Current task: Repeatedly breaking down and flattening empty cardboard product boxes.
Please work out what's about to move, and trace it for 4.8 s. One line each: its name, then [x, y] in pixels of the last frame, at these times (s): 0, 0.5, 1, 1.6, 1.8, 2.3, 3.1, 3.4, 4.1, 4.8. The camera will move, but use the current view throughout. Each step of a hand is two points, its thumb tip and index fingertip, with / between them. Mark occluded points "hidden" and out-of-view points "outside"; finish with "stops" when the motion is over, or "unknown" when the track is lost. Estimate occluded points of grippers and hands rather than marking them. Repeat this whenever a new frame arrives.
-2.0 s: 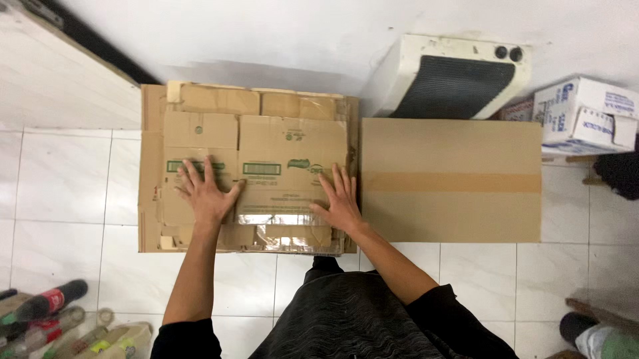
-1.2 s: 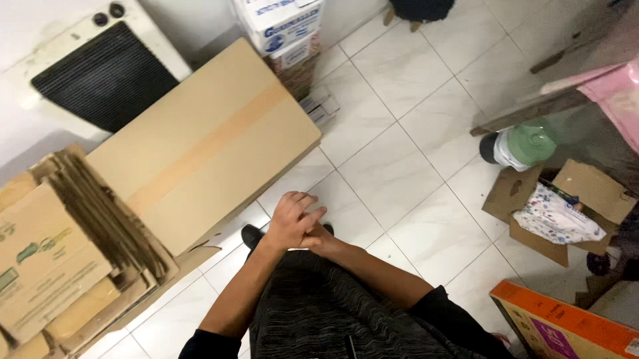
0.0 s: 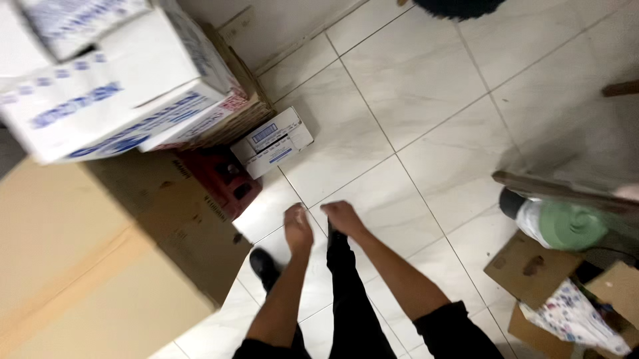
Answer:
white and yellow Escolar box: [273, 143] [273, 143] [293, 145] [361, 186] [356, 235] outside outside [11, 345] outside outside
left hand: [310, 209]/[306, 201] [267, 172]/[244, 179] [274, 181]/[257, 186] [320, 218]/[278, 205] [307, 253]/[255, 229] [128, 342]/[57, 346] [33, 333]/outside outside outside outside
right hand: [322, 206]/[322, 210] [313, 153]/[316, 142] [324, 154]/[332, 144] [407, 177]/[416, 151] [402, 200]/[427, 158] [234, 307]/[266, 194] [99, 329]/[105, 247] [212, 225]/[211, 185] [114, 253]/[150, 211] [105, 269]/[114, 216]

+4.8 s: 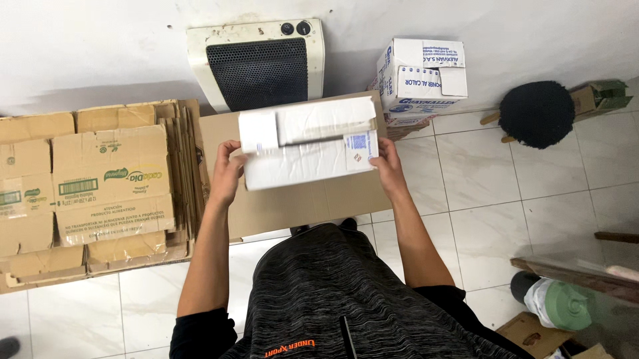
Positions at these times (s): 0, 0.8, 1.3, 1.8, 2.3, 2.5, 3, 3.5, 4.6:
white and yellow Escolar box: [309, 144] [314, 145] [316, 149] [308, 156] [314, 144] [272, 149] [143, 183] [141, 188] [82, 185]
left hand: [244, 152]/[244, 146] [223, 143]/[223, 138] [259, 172]/[245, 129] [254, 149]/[220, 130] [245, 177]/[227, 171] [196, 188]/[183, 186] [32, 231]/outside [47, 220]/[4, 214] [180, 227]/[167, 217]
right hand: [370, 156]/[375, 137] [392, 151]/[393, 138] [351, 169]/[381, 132] [386, 149]/[397, 140] [390, 139]/[395, 136] [360, 144]/[364, 128] [201, 181]/[220, 154] [150, 215]/[172, 177] [269, 242]/[276, 253]

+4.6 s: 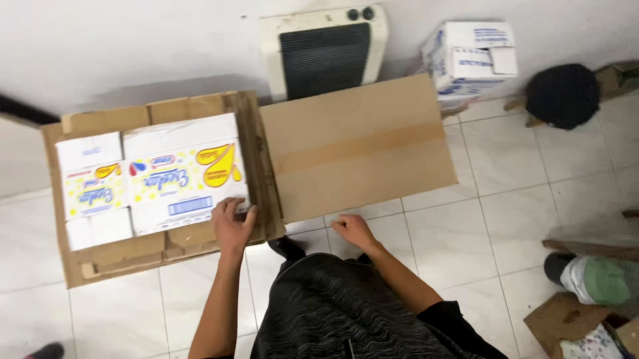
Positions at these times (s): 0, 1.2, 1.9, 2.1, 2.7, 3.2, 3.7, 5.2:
white and blue Guaymallen box: [471, 58] [471, 58] [466, 57] [460, 57] [476, 58] [426, 121] [393, 130] [365, 99]
left hand: [255, 208]/[243, 198] [430, 128]/[426, 132] [442, 64]/[408, 65] [434, 67]/[409, 68] [451, 70]/[418, 77] [400, 130]/[361, 136] [379, 129]/[330, 127] [284, 96]/[303, 100]
right hand: [333, 222]/[341, 231] [478, 163]/[489, 175] [482, 65]/[481, 65] [475, 66]/[468, 68] [487, 61]/[486, 59] [439, 129]/[442, 103] [400, 144]/[414, 109] [431, 90]/[403, 93]

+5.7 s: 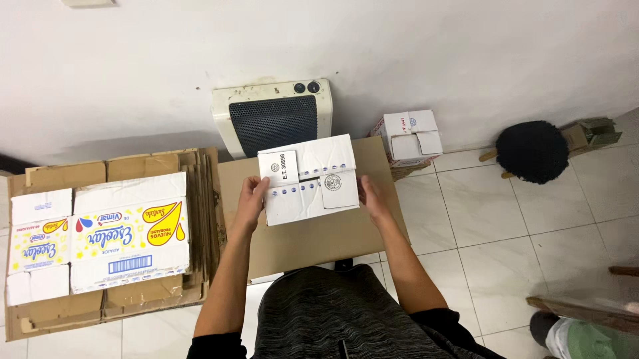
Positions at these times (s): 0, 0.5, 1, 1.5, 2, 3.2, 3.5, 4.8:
white and blue Guaymallen box: [309, 179] [309, 185] [314, 189] [332, 192] [339, 191] [175, 229] [127, 236] [128, 218]
left hand: [266, 175]/[267, 179] [303, 176]/[266, 157] [286, 182]/[262, 164] [264, 184]/[282, 180] [285, 200]/[272, 190] [102, 276]/[78, 273] [52, 273]/[25, 270] [174, 246]/[168, 238]
right hand: [366, 173]/[353, 176] [324, 206]/[356, 164] [359, 204]/[366, 169] [357, 224]/[370, 185] [397, 196]/[401, 177] [245, 228]/[244, 211] [193, 243]/[205, 219] [284, 254]/[287, 254]

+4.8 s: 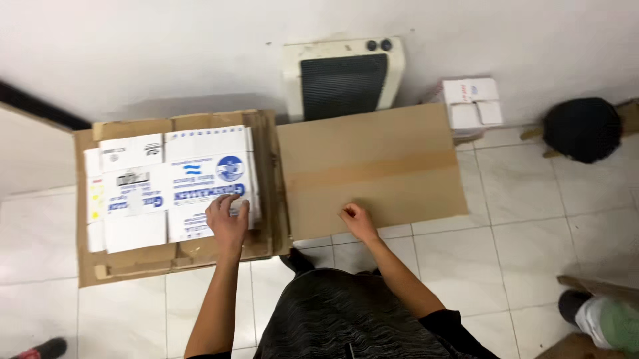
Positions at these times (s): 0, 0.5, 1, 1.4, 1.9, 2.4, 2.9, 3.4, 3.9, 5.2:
white and red Vimar box: [470, 106] [470, 106] [470, 106] [470, 106] [463, 112] [468, 108] [511, 91] [490, 123] [415, 157] [380, 164]
left hand: [243, 200]/[236, 193] [401, 237]/[396, 239] [453, 193]/[449, 195] [465, 134]/[450, 131] [443, 126]/[412, 130] [449, 122]/[424, 126] [491, 107]/[462, 111] [466, 145]/[431, 134] [392, 162]/[356, 162] [334, 159]/[327, 154]
right hand: [339, 211]/[340, 211] [448, 277]/[450, 289] [480, 252]/[482, 263] [495, 157]/[491, 162] [473, 131]/[472, 126] [474, 131]/[469, 121] [512, 107]/[504, 107] [499, 130]/[494, 114] [431, 161]/[433, 140] [433, 189]/[429, 169]

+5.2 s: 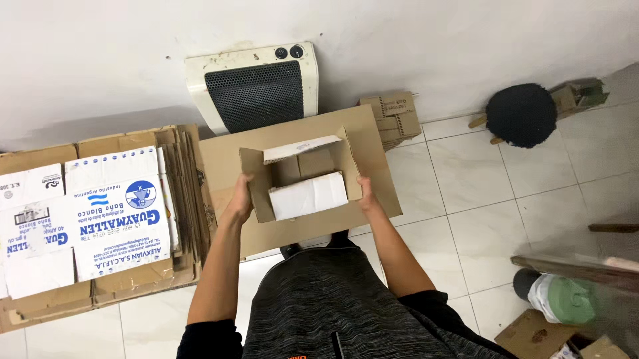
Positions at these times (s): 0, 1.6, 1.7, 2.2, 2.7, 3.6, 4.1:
white and red Vimar box: [303, 177] [299, 152] [298, 154] [297, 155] [303, 153] [321, 152] [293, 154]
left hand: [253, 176]/[252, 169] [295, 145]/[241, 128] [301, 145]/[245, 122] [270, 146]/[241, 125] [245, 152]/[249, 136] [273, 160]/[240, 147] [242, 184]/[227, 177]
right hand: [365, 195]/[362, 174] [326, 175]/[340, 135] [307, 180]/[336, 132] [335, 161]/[340, 125] [330, 186]/[332, 154] [371, 141]/[375, 141] [356, 145]/[356, 139]

